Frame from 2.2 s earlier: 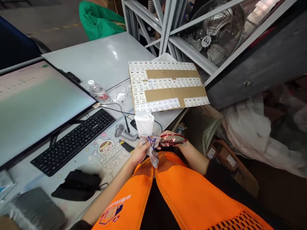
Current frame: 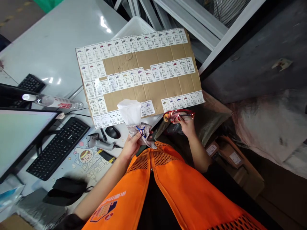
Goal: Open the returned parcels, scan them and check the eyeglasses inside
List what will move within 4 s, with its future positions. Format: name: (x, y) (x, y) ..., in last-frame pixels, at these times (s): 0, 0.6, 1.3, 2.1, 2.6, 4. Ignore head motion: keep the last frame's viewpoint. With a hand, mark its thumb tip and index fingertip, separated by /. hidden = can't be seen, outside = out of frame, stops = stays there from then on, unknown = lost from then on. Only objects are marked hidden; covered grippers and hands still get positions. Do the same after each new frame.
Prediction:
red-framed sports sunglasses: (179, 116) (176, 118) (184, 116) (185, 117) stops
white protective sleeve: (130, 112) (133, 113) (133, 113) (135, 113) (136, 113) (151, 120)
grey pouch with blue drawstring: (143, 134) (145, 135) (144, 134) (144, 135) (145, 135) (156, 136)
left hand: (142, 131)/(147, 128) (144, 132)/(148, 129) (144, 132)/(148, 130) (145, 132)/(149, 131) (145, 133)/(149, 131) (157, 134)/(157, 137)
right hand: (177, 116)/(175, 116) (174, 119)/(172, 119) (182, 117)/(180, 116) (183, 117)/(182, 116) (182, 117)/(181, 117) (184, 117)/(181, 120)

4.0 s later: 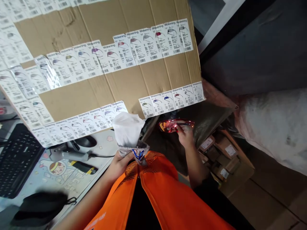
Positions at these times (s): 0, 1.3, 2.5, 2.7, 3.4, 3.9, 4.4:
red-framed sports sunglasses: (176, 125) (178, 122) (179, 121) (180, 120) (183, 123) stops
white protective sleeve: (128, 129) (132, 130) (131, 130) (131, 130) (131, 131) (133, 133) (137, 131)
grey pouch with blue drawstring: (136, 153) (140, 152) (139, 154) (139, 154) (138, 155) (139, 156) (143, 152)
left hand: (136, 151)/(138, 152) (140, 151)/(143, 152) (139, 151)/(143, 151) (138, 152)/(142, 150) (138, 154)/(142, 153) (140, 154)/(145, 151) (143, 151)/(146, 152)
right hand: (176, 125)/(171, 126) (177, 121)/(171, 124) (177, 120)/(173, 121) (178, 120)/(174, 121) (181, 124)/(177, 125) stops

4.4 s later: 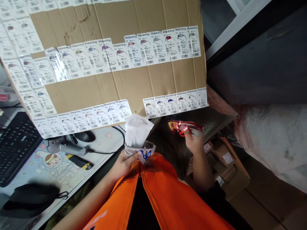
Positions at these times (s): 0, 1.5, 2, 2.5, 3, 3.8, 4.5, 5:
red-framed sports sunglasses: (185, 127) (190, 122) (194, 124) (183, 129) (105, 160) outside outside (26, 213)
white protective sleeve: (138, 131) (139, 128) (142, 128) (146, 135) (102, 165) outside outside outside
grey pouch with blue drawstring: (142, 152) (143, 150) (145, 150) (146, 157) (106, 187) outside outside outside
grey barcode scanner: (63, 147) (63, 147) (63, 147) (63, 147) (63, 147) (57, 153) (47, 178) (193, 139)
left hand: (142, 152)/(145, 153) (144, 148)/(147, 148) (147, 148)/(149, 150) (145, 157)/(148, 156) (91, 187)/(101, 172) outside outside outside
right hand: (182, 127)/(179, 126) (187, 122)/(184, 122) (192, 124)/(189, 125) (182, 129)/(178, 129) (101, 176)/(105, 168) (58, 176)/(63, 165) (35, 204)/(45, 194) (179, 149)/(181, 155)

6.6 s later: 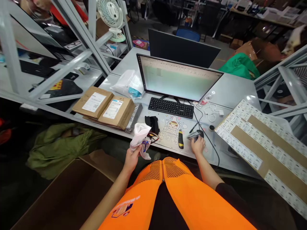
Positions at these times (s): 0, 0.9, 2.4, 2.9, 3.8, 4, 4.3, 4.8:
red-framed sports sunglasses: (153, 137) (169, 124) (180, 112) (183, 115) (178, 129) stops
white protective sleeve: (141, 133) (156, 120) (169, 120) (175, 118) (172, 130) (172, 132) (175, 131) (176, 128)
grey pouch with blue drawstring: (144, 147) (161, 131) (169, 126) (173, 114) stops
grey barcode scanner: (195, 135) (191, 118) stops
left hand: (143, 145)/(144, 144) (160, 129)/(160, 129) (167, 119)/(171, 120) (174, 118)/(175, 119) (174, 122)/(174, 126) (176, 128)/(175, 130) (177, 127)/(177, 129) (172, 125)/(174, 124)
right hand: (193, 138)/(199, 134) (177, 127)/(171, 123) (187, 111)/(187, 116) (188, 117)/(186, 119) (185, 129)/(181, 128) (184, 131)/(180, 132) stops

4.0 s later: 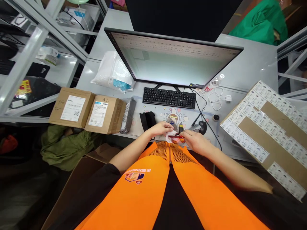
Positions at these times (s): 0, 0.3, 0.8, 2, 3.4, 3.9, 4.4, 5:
red-framed sports sunglasses: (177, 137) (176, 136) (177, 133) (170, 142) hidden hidden hidden hidden
white protective sleeve: (171, 135) (173, 135) (175, 130) (178, 129) (177, 131) (194, 125) (189, 123) (183, 130)
grey pouch with blue drawstring: (171, 122) (171, 122) (171, 122) (171, 122) (171, 122) (172, 123) (173, 130) (172, 135)
left hand: (174, 131)/(174, 131) (175, 130)/(177, 130) (170, 128)/(172, 125) (167, 133)/(167, 136) (172, 129)/(172, 133) (172, 126)/(174, 124) (171, 132)/(175, 132) (171, 133)/(174, 133)
right hand: (184, 137)/(180, 138) (183, 139)/(178, 137) (182, 137)/(178, 136) (177, 140)/(177, 142) (182, 131)/(180, 131) (201, 123)/(200, 125) (198, 121)/(195, 121) (189, 128)/(187, 131)

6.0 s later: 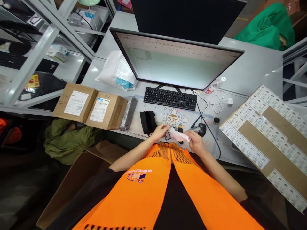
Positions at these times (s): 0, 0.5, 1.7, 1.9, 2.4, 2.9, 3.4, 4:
white protective sleeve: (179, 136) (178, 138) (169, 132) (170, 133) (172, 137) (171, 132) (173, 130) hidden
grey pouch with blue drawstring: (169, 134) (167, 137) (175, 134) (173, 139) (172, 140) (171, 135) stops
left hand: (169, 127)/(169, 128) (171, 130)/(169, 131) (187, 103)/(187, 102) (189, 103)/(188, 102) (171, 128)/(171, 129) (168, 126)/(168, 127) (168, 136)/(166, 132) (168, 138)/(164, 143)
right hand: (190, 138)/(182, 135) (189, 140)/(181, 137) (182, 114)/(181, 109) (178, 118)/(177, 114) (177, 134)/(176, 136) (177, 137)/(180, 142) (178, 124)/(177, 130) (179, 125)/(177, 126)

